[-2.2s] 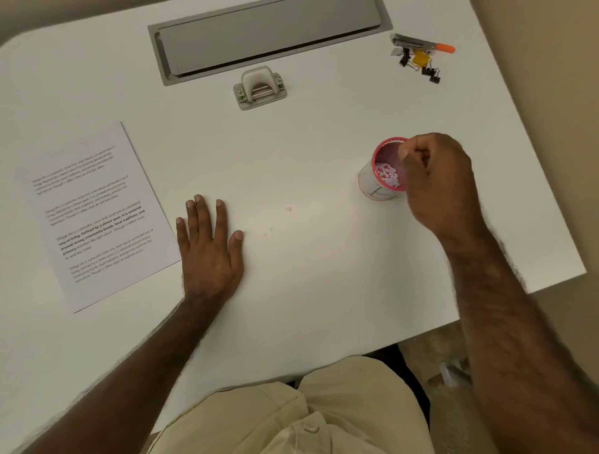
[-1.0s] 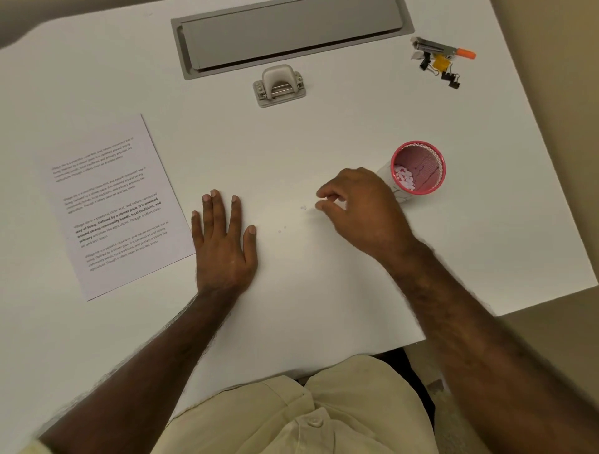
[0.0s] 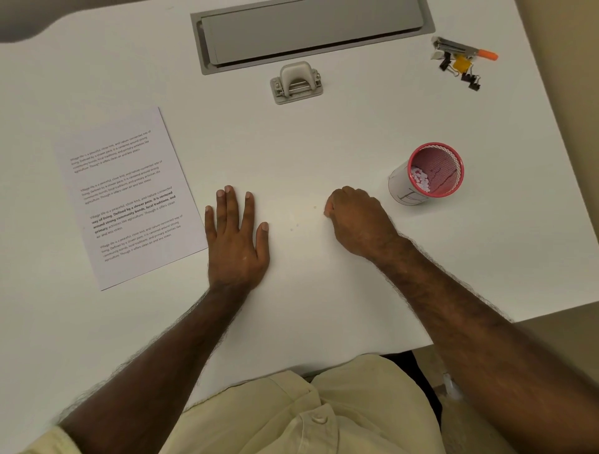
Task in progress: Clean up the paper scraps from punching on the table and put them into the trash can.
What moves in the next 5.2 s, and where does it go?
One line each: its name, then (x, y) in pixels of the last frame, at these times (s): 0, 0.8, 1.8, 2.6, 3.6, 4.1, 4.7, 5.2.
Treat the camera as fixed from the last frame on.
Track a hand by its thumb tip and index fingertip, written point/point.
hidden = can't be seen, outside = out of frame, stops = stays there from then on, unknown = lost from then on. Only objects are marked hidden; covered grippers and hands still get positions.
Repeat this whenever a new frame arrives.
right hand: (342, 212)/(332, 211) (455, 161)/(451, 156) (459, 159)/(444, 148) (309, 241)/(307, 214) (314, 229)/(322, 200) (318, 212)/(312, 198) (325, 208)/(319, 213) (397, 189)/(386, 193)

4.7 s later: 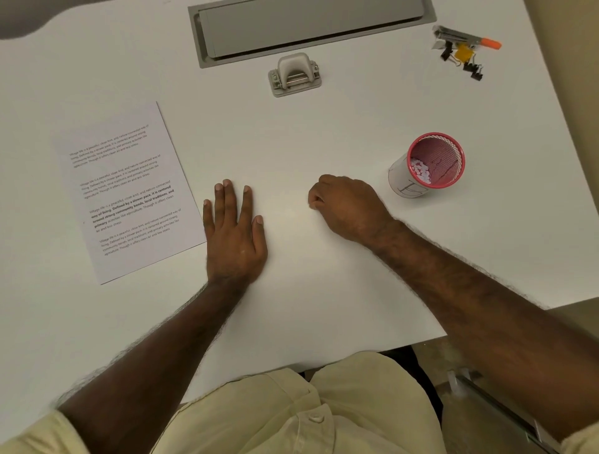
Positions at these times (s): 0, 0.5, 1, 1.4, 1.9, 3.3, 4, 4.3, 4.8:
right hand: (323, 200)/(317, 205) (395, 179)/(384, 183) (463, 150)/(464, 150) (332, 209)/(340, 206) (313, 206)/(325, 202) (416, 165)/(407, 169) (453, 145)/(462, 149) (457, 149)/(454, 148) (318, 222)/(321, 214)

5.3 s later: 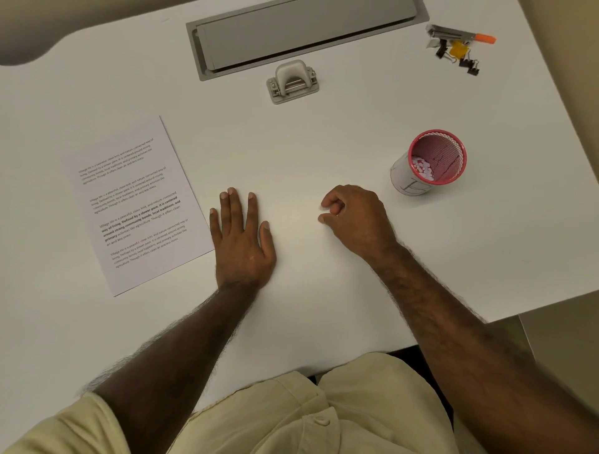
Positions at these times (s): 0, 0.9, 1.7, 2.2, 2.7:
left hand: (260, 223)/(245, 192) (260, 223)/(245, 193) (261, 225)/(245, 194) (264, 221)/(249, 197) (298, 236)/(278, 211)
right hand: (322, 220)/(326, 210) (337, 217)/(329, 214) (458, 161)/(445, 163) (477, 146)/(461, 146) (471, 144)/(480, 144)

